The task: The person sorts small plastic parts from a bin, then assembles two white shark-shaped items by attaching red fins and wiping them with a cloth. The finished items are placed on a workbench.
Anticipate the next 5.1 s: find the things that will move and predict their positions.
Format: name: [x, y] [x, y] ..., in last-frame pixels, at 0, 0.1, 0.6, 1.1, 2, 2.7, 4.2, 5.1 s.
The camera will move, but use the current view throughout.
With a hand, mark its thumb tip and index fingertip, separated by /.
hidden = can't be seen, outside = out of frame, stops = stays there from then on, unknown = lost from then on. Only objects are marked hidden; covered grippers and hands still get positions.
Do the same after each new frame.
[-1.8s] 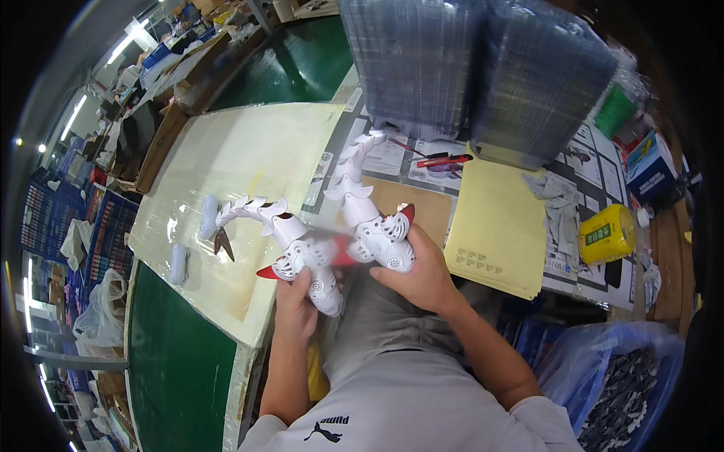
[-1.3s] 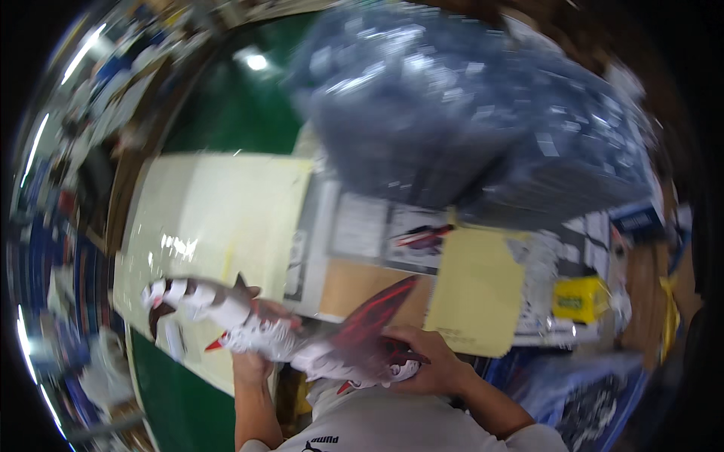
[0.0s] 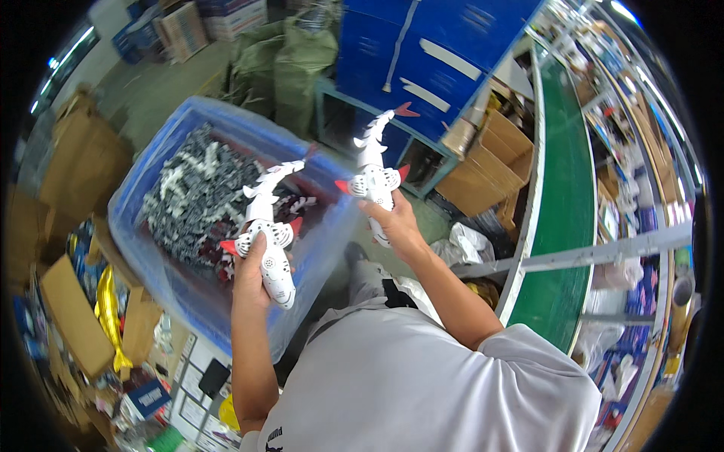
white toy shark with red fins: [264, 232] [274, 215] [282, 165] [283, 143] [216, 114] [197, 63] [152, 76] [184, 12]
white toy shark with red fins: [373, 179] [384, 171] [382, 134] [344, 113] [242, 63] [237, 37] [176, 55] [256, 5]
left hand: [255, 235]/[270, 230] [262, 217]/[280, 218] [268, 168]/[283, 165] [279, 143]/[277, 147] [208, 121]/[220, 111] [192, 65]/[202, 63] [150, 75]/[154, 78] [186, 11]/[190, 11]
right hand: [362, 207]/[369, 192] [370, 197]/[379, 181] [396, 147]/[389, 148] [363, 122]/[355, 120] [246, 66]/[248, 71] [237, 37]/[237, 45] [175, 55]/[176, 60] [251, 5]/[250, 8]

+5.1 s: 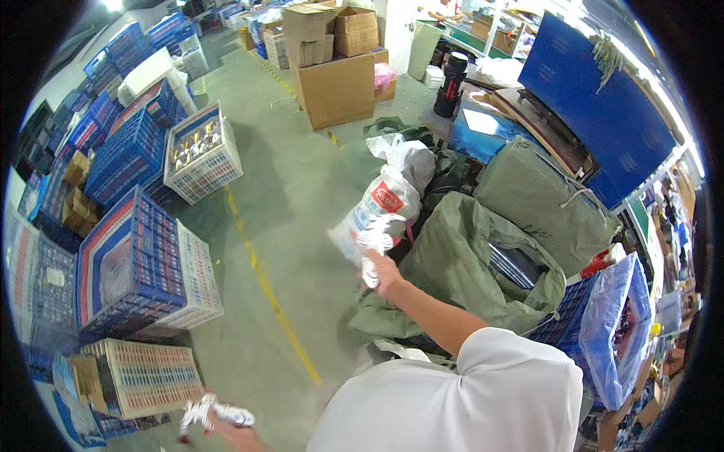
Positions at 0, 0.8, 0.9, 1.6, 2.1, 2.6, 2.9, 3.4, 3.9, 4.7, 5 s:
white toy shark with red fins: [210, 411] [164, 188] [159, 183] [181, 117] [186, 82] [214, 65] [226, 57] [247, 45] [266, 40] [297, 32] [301, 31]
white toy shark with red fins: [374, 242] [291, 164] [299, 159] [291, 94] [259, 70] [255, 52] [256, 48] [261, 38] [279, 39] [304, 32] [307, 31]
left hand: [211, 405]/[214, 394] [168, 196]/[174, 197] [161, 187]/[167, 189] [184, 116]/[188, 117] [187, 81]/[189, 83] [214, 64]/[216, 67] [227, 56]/[228, 58] [246, 45]/[249, 47] [265, 39]/[268, 41] [294, 30]/[299, 33] [299, 29]/[303, 31]
right hand: [363, 252]/[362, 258] [285, 179]/[283, 184] [292, 171]/[290, 177] [287, 97]/[285, 103] [257, 72]/[254, 76] [254, 53]/[253, 57] [256, 48]/[254, 52] [259, 39]/[257, 42] [278, 38]/[275, 42] [305, 32]/[300, 34] [308, 31]/[304, 33]

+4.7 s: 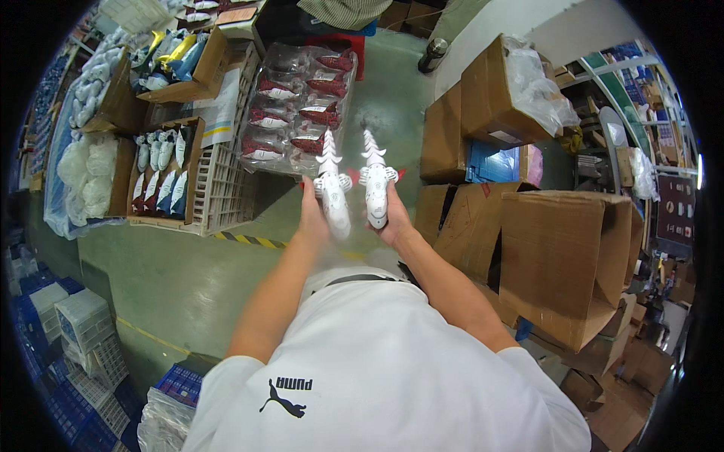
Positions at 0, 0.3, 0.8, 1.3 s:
white toy shark with red fins: [331, 183] [321, 158] [317, 140] [317, 134]
white toy shark with red fins: [376, 176] [365, 155] [364, 137] [366, 133]
left hand: [302, 177]/[339, 178] [293, 149]/[327, 154] [286, 132]/[322, 137] [289, 125]/[324, 130]
right hand: [392, 181]/[369, 190] [382, 160]/[356, 167] [379, 142]/[356, 148] [382, 139]/[358, 144]

